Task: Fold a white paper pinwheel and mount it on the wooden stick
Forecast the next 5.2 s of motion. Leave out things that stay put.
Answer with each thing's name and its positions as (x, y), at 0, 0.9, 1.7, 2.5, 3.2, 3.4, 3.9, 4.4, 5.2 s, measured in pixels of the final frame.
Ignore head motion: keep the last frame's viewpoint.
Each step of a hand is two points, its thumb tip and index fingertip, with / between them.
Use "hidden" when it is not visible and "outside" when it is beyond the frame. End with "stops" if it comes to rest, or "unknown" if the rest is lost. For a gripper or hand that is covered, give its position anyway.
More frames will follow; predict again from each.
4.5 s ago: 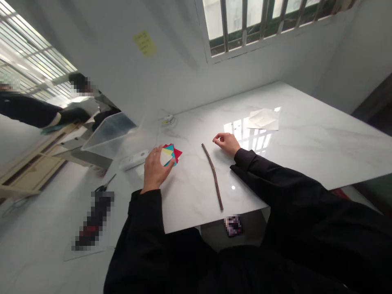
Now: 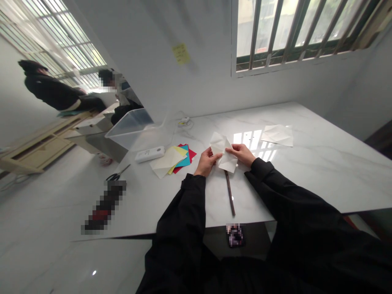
left hand: (224, 154)/(221, 147) (224, 155)/(221, 148) (224, 153)/(221, 148) (218, 148)/(212, 145) (224, 152)/(221, 149) (225, 153)/(221, 150) (226, 153)/(221, 151) (226, 153)/(221, 151) (226, 151)/(219, 145)

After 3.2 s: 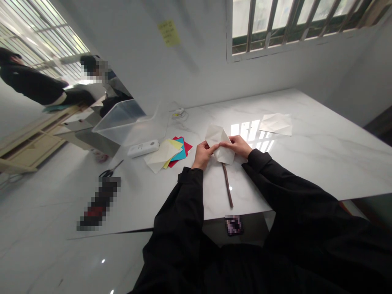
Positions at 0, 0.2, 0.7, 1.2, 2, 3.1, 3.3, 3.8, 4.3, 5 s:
creased white paper square: (219, 145) (219, 145) (220, 145) (220, 144) (221, 143) (225, 135) (223, 135) (222, 136) (220, 136) (219, 137)
left hand: (220, 144)/(217, 141) (221, 145)/(217, 142) (222, 145)/(217, 143) (222, 145)/(217, 143) (222, 143)/(215, 137) (226, 146)/(220, 135) (226, 146)/(211, 129) (223, 142)/(219, 139) stops

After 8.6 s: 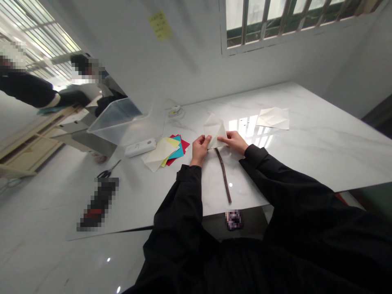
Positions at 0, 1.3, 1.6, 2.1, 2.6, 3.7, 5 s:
left hand: (212, 134)/(210, 139) (208, 134)/(206, 135) (213, 135)/(205, 128) (217, 139)/(211, 131) stops
right hand: (216, 138)/(216, 139) (215, 140)/(217, 143) (215, 141)/(216, 143) (214, 140)/(218, 145) (214, 138)/(217, 139) (220, 131)/(222, 133) (217, 139)/(219, 133)

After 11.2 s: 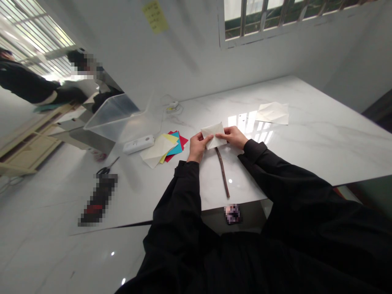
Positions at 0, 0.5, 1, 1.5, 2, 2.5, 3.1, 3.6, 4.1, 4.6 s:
right hand: (214, 135)/(216, 137) (213, 135)/(216, 137) (213, 135)/(216, 137) (213, 137)/(215, 138) (247, 120)/(244, 117) (247, 118)/(247, 117) (240, 117)/(242, 116) (225, 125)/(229, 124) (222, 129)/(225, 129) (216, 137)/(218, 136)

